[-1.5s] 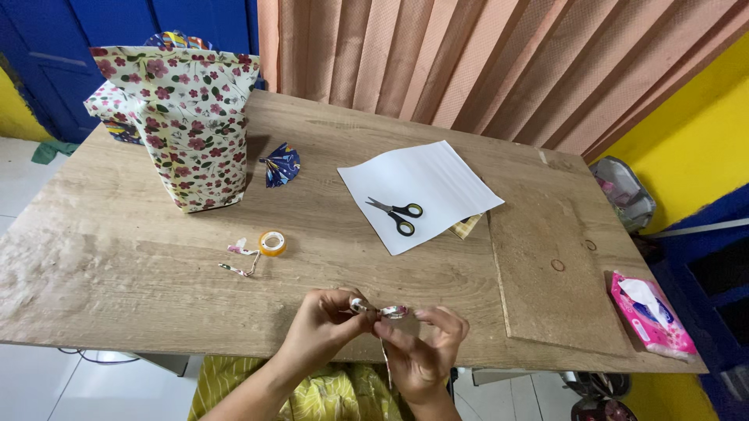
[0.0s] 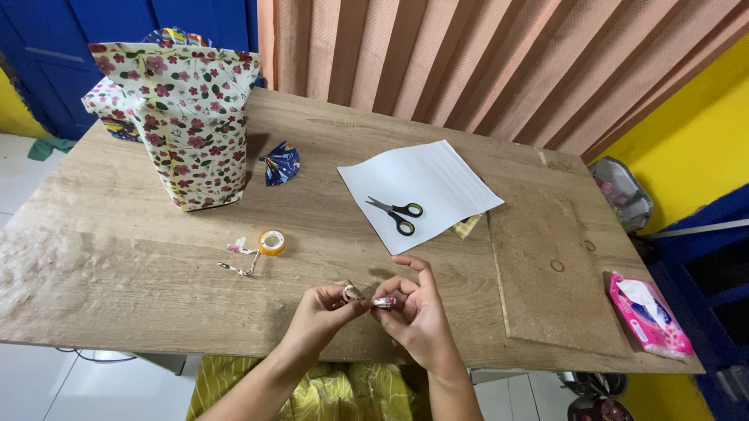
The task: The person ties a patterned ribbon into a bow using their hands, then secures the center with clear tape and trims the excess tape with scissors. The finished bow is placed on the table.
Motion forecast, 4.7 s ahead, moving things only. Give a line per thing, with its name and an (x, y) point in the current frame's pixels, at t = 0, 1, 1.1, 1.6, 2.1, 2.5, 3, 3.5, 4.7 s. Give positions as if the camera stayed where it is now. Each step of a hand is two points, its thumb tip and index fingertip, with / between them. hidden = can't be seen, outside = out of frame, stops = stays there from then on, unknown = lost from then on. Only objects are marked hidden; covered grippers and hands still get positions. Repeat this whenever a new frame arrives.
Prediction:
floral patterned ribbon bow: (367, 301) (369, 303) (366, 303) (340, 281) (311, 263) (312, 274) (312, 285) (223, 249) (353, 350)
orange roll of clear tape: (272, 242) (272, 242) (272, 242) (272, 242) (272, 242) (272, 242) (272, 242) (264, 242) (367, 328)
left hand: (365, 305)/(362, 310) (363, 313)/(357, 314) (364, 309)/(356, 313) (338, 284)/(340, 287) (305, 266)/(312, 264) (309, 280)/(311, 278) (310, 296)/(311, 290) (211, 255)/(219, 249) (348, 354)/(347, 349)
right hand: (375, 311)/(395, 259) (374, 304)/(397, 253) (373, 307)/(395, 252) (360, 308)/(372, 254) (339, 281)/(337, 286) (342, 283)/(336, 260) (320, 298)/(319, 271) (272, 264)/(265, 243) (388, 335)/(390, 318)

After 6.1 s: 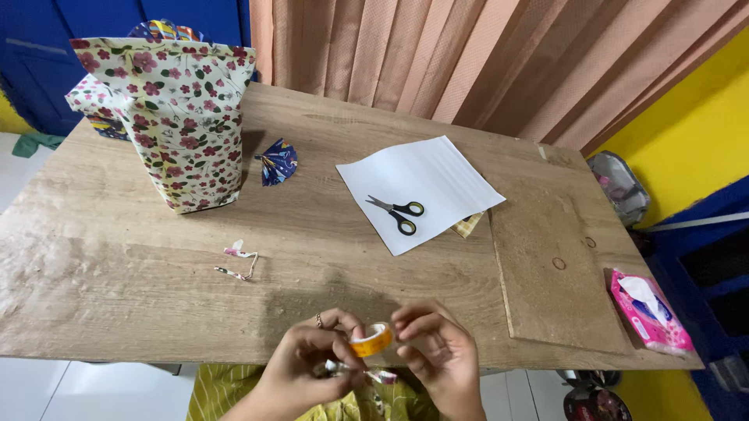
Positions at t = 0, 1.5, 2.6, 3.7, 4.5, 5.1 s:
orange roll of clear tape: (371, 340) (374, 340) (367, 334) (357, 329) (366, 329) (365, 333)
left hand: (357, 378)/(357, 375) (367, 387)/(369, 384) (369, 379)/(363, 362) (354, 376)/(354, 359) (361, 377)/(362, 357) (360, 376)/(358, 362)

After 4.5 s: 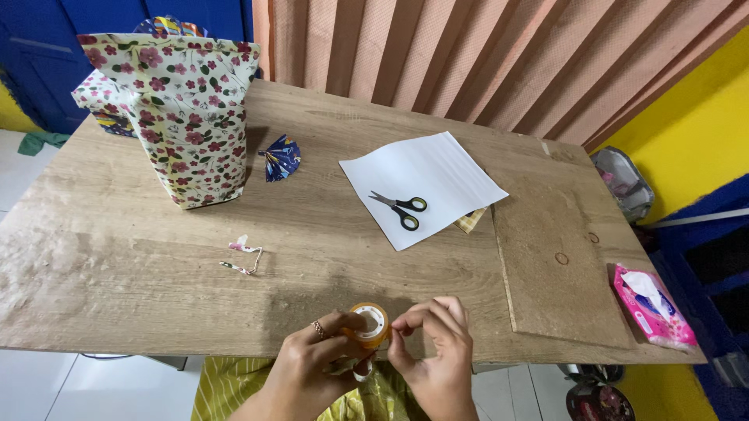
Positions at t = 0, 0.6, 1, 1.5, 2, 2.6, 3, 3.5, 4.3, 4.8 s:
floral patterned ribbon bow: (362, 374) (356, 375) (362, 381) (366, 381) (354, 374) (343, 380) (337, 295) (341, 293) (344, 295) (334, 290)
orange roll of clear tape: (369, 324) (367, 328) (368, 329) (372, 330) (364, 326) (362, 354) (339, 280) (340, 278) (346, 282) (333, 276)
left hand: (364, 372)/(364, 351) (362, 370)/(360, 357) (367, 372)/(361, 359) (370, 375)/(370, 354) (361, 366)/(353, 356) (337, 378)/(333, 370) (332, 299)/(337, 299) (338, 298)/(343, 287) (338, 299)/(345, 294) (329, 296)/(335, 292)
right hand: (389, 333)/(401, 330) (397, 329)/(410, 336) (393, 344)/(400, 335) (394, 344)/(408, 341) (400, 333)/(407, 332) (390, 302)/(391, 301) (385, 310)/(394, 308) (388, 316)/(392, 319) (409, 298)/(410, 317) (373, 322)/(378, 327)

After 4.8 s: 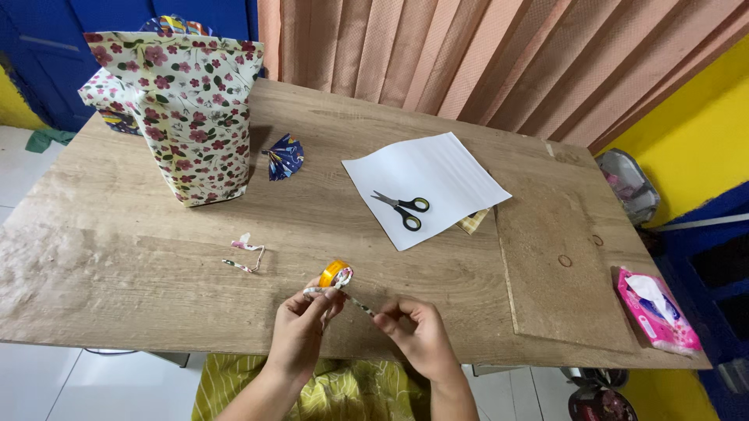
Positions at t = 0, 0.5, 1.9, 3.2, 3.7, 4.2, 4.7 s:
floral patterned ribbon bow: (335, 288) (336, 282) (352, 293) (353, 296) (352, 300) (358, 309) (353, 309)
orange roll of clear tape: (335, 274) (335, 265) (354, 278) (358, 284) (360, 284) (364, 299) (368, 299)
left hand: (330, 293)/(336, 289) (329, 288)/(337, 274) (352, 298)/(354, 294) (354, 304)/(355, 292) (357, 303)/(359, 291) (362, 317)/(365, 309) (362, 320)/(359, 308)
right hand: (373, 320)/(378, 325) (346, 327)/(343, 319) (384, 307)/(380, 288) (398, 294)/(388, 283) (375, 309)/(380, 286) (379, 315)/(375, 302) (368, 321)/(366, 313)

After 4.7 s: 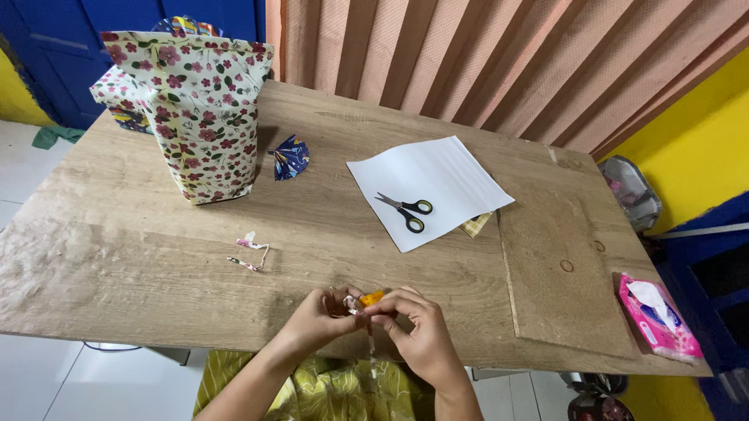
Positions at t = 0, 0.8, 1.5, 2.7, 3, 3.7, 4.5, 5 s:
floral patterned ribbon bow: (357, 309) (357, 306) (362, 312) (362, 308) (364, 308) (352, 284) (364, 299) (372, 302)
orange roll of clear tape: (371, 299) (372, 292) (373, 295) (369, 289) (368, 288) (353, 268) (364, 279) (370, 286)
left hand: (365, 320)/(363, 307) (369, 318)/(370, 311) (368, 321)/(365, 320) (366, 318)/(360, 315) (367, 319)/(363, 314) (353, 293)/(353, 292) (363, 309)/(363, 302) (363, 313)/(371, 308)
right hand: (372, 320)/(370, 312) (371, 308)/(371, 307) (377, 314)/(372, 304) (410, 298)/(398, 280) (389, 304)/(395, 284) (390, 299)/(389, 285) (373, 314)/(371, 307) (381, 304)/(378, 304)

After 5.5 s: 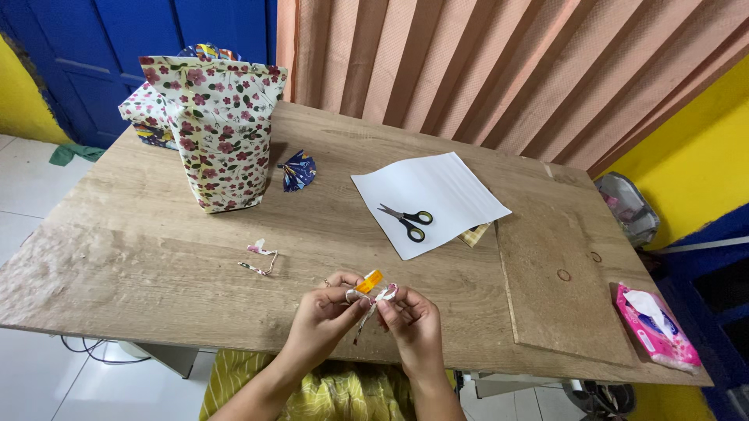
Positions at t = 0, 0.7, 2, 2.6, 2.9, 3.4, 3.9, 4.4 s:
left hand: (366, 305)/(374, 298) (365, 305)/(373, 309) (366, 310)/(370, 305) (369, 314)/(371, 310) (369, 313)/(373, 314) (367, 309)/(371, 308) stops
right hand: (382, 304)/(381, 303) (383, 303)/(379, 306) (378, 314)/(395, 299) (377, 317)/(392, 295) (381, 314)/(395, 296) (378, 316)/(380, 309) (379, 313)/(375, 312) (380, 313)/(373, 311)

